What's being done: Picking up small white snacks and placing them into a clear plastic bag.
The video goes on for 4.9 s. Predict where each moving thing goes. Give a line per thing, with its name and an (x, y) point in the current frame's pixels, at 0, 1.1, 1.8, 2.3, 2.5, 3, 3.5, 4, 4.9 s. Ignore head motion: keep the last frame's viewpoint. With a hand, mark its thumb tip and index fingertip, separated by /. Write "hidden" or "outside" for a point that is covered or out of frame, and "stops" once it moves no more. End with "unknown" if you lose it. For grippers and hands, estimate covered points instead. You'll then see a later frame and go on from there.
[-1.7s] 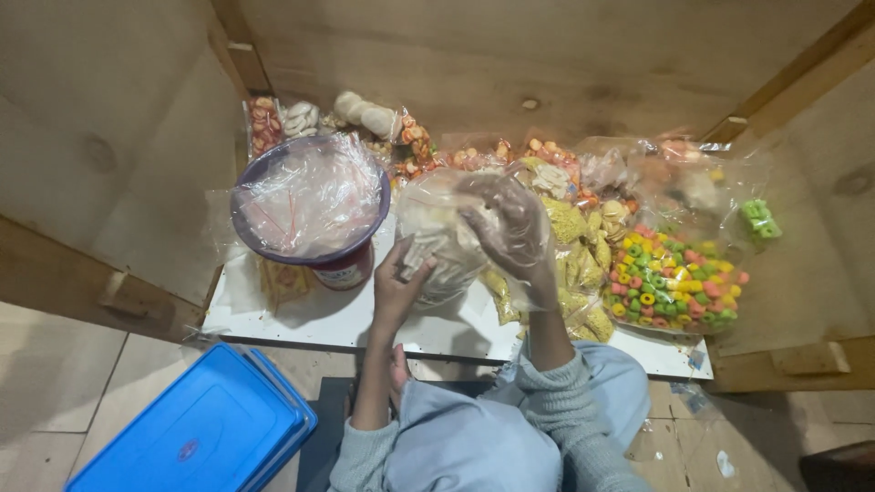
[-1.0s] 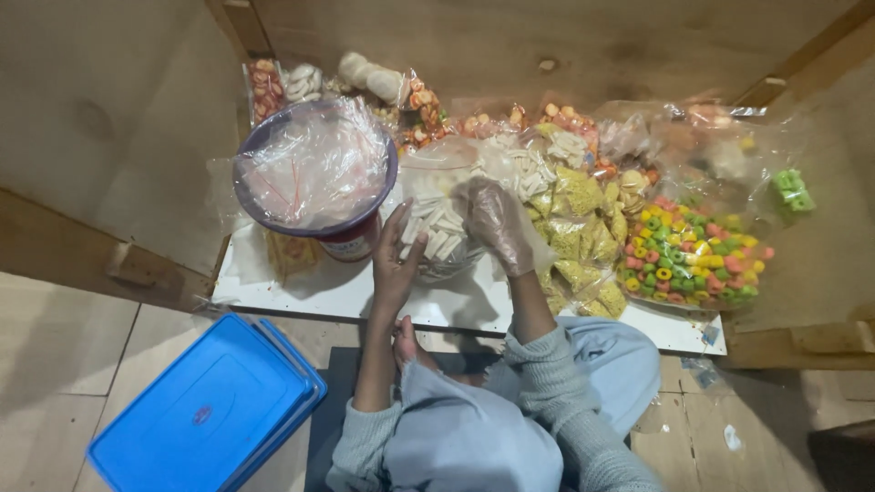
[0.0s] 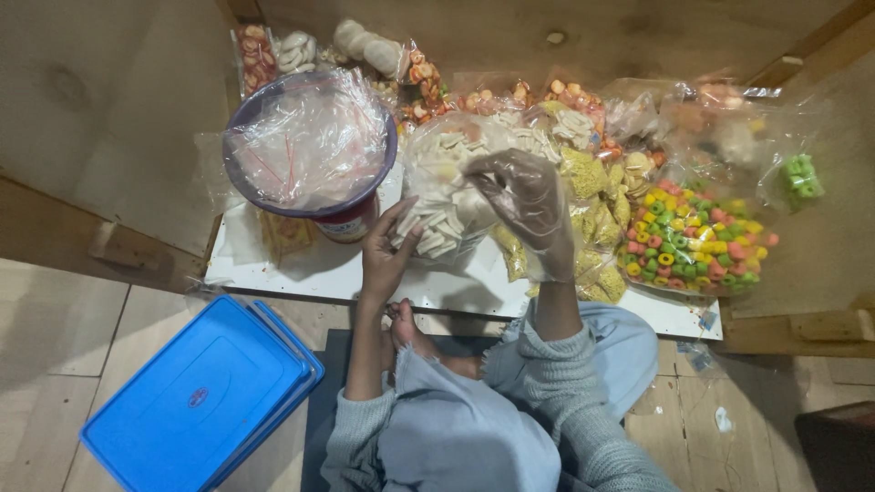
small clear bag of white snacks: (437, 221) (417, 211) (427, 215) (423, 211) (424, 214) (426, 220) (431, 236) (436, 241) (430, 215)
round pale yellow snack: hidden (454, 163) hidden hidden hidden (457, 140) (432, 189) (418, 213) (422, 202)
left hand: (422, 227)/(412, 198) (417, 229)/(400, 199) (401, 217)/(400, 192) (404, 218)/(379, 182) (401, 219)/(381, 184) (408, 224)/(395, 190) (416, 229)/(400, 192) (416, 224)/(416, 197) (426, 237)/(402, 199)
right hand: (463, 181)/(463, 172) (446, 174)/(461, 147) (444, 176)/(452, 156) (449, 176)/(451, 160) (450, 176)/(450, 160) (456, 151)/(463, 128) (437, 193)/(431, 177) (436, 223)/(440, 182) (456, 202)/(431, 175)

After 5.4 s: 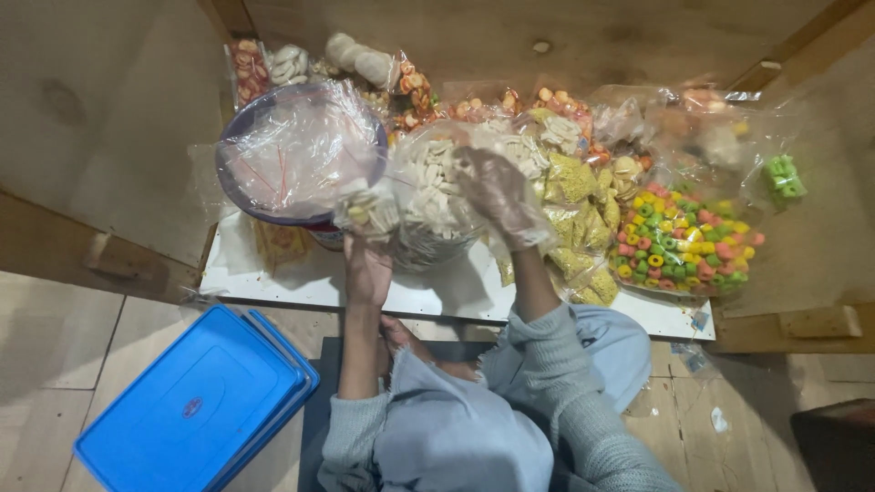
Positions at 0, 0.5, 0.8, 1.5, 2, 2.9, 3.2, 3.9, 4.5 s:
small clear bag of white snacks: (372, 210) (381, 208) (390, 211) (381, 217) (381, 212) (392, 214) (395, 211) (377, 215) (385, 210)
round pale yellow snack: (358, 215) (372, 213) (379, 215) hidden hidden hidden hidden hidden hidden
left hand: (357, 225)/(363, 211) (374, 221)/(367, 205) (375, 222)/(373, 205) (358, 228)/(369, 216) (367, 225)/(374, 219) (397, 228)/(384, 215) (374, 228)/(374, 228) (359, 224)/(369, 211) (361, 221)/(375, 212)
right hand: (456, 176)/(451, 157) (443, 158)/(456, 145) (434, 168)/(435, 165) (459, 171)/(454, 156) (427, 180)/(429, 163) (417, 190)/(419, 175) (440, 169)/(433, 167) (433, 170)/(428, 148) (421, 163)/(419, 153)

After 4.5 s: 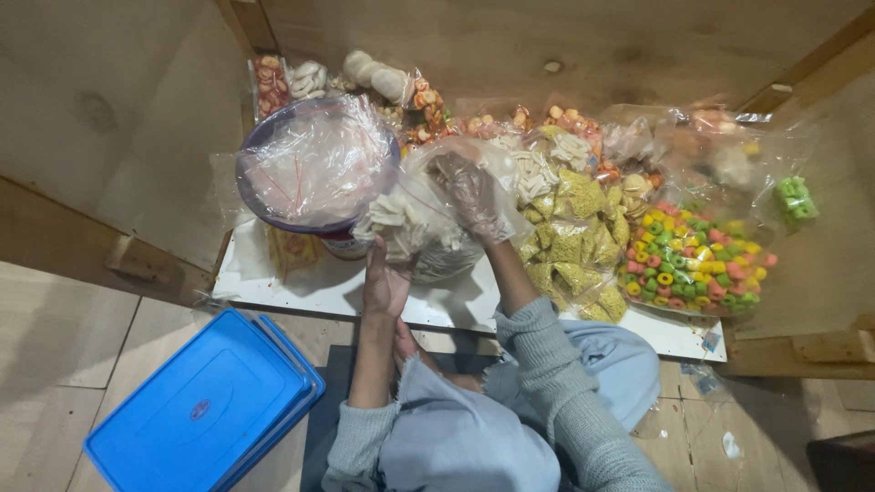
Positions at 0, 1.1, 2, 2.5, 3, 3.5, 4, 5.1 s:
small clear bag of white snacks: (399, 221) (436, 238) (448, 273) (453, 280) (450, 283) (447, 283) (446, 283) (449, 292)
left hand: (375, 232)/(389, 223) (412, 257)/(422, 237) (433, 270)/(429, 268) (444, 281)/(443, 281) (450, 287)/(448, 286) (448, 287)/(447, 286) (440, 280)/(435, 281) (449, 288)/(445, 285)
right hand: (435, 177)/(433, 167) (474, 242)/(487, 220) (468, 272)/(473, 270) (466, 275)/(485, 261) (464, 304)/(477, 294) (463, 300)/(469, 300) (463, 297)/(465, 297) (461, 291)/(466, 294)

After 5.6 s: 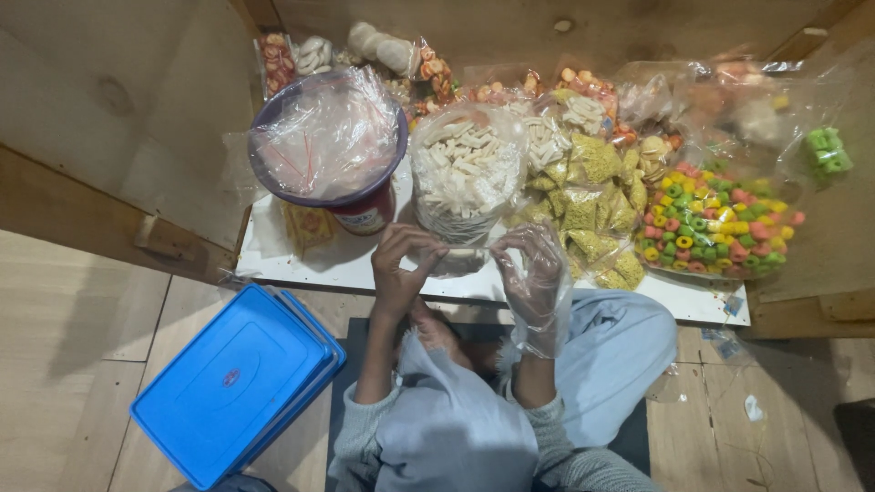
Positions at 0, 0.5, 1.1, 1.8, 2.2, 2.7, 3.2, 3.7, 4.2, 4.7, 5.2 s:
small clear bag of white snacks: (462, 258) (449, 256) (448, 235) (547, 193) (560, 123) stops
empty clear zip bag: hidden hidden hidden hidden hidden (330, 125) (334, 132) (315, 119) (320, 85) (331, 100) (314, 106)
left hand: (447, 248)/(442, 247) (418, 234)/(421, 239) (448, 246)/(431, 223) (418, 225)/(404, 172) (317, 140)/(312, 109) (354, 138)/(340, 127) (321, 125)/(323, 122) (262, 88)/(260, 84) (268, 81)/(268, 33) (293, 104)/(301, 52) (268, 93)/(266, 37)
right hand: (487, 245)/(494, 251) (477, 255)/(479, 235) (462, 263)/(475, 219) (558, 220)/(579, 198) (596, 185)/(601, 167) (569, 206)/(581, 199) (562, 208)/(564, 202) (560, 208)/(563, 200) (487, 210)/(494, 204) (324, 155)/(315, 109) (351, 150)/(338, 100)

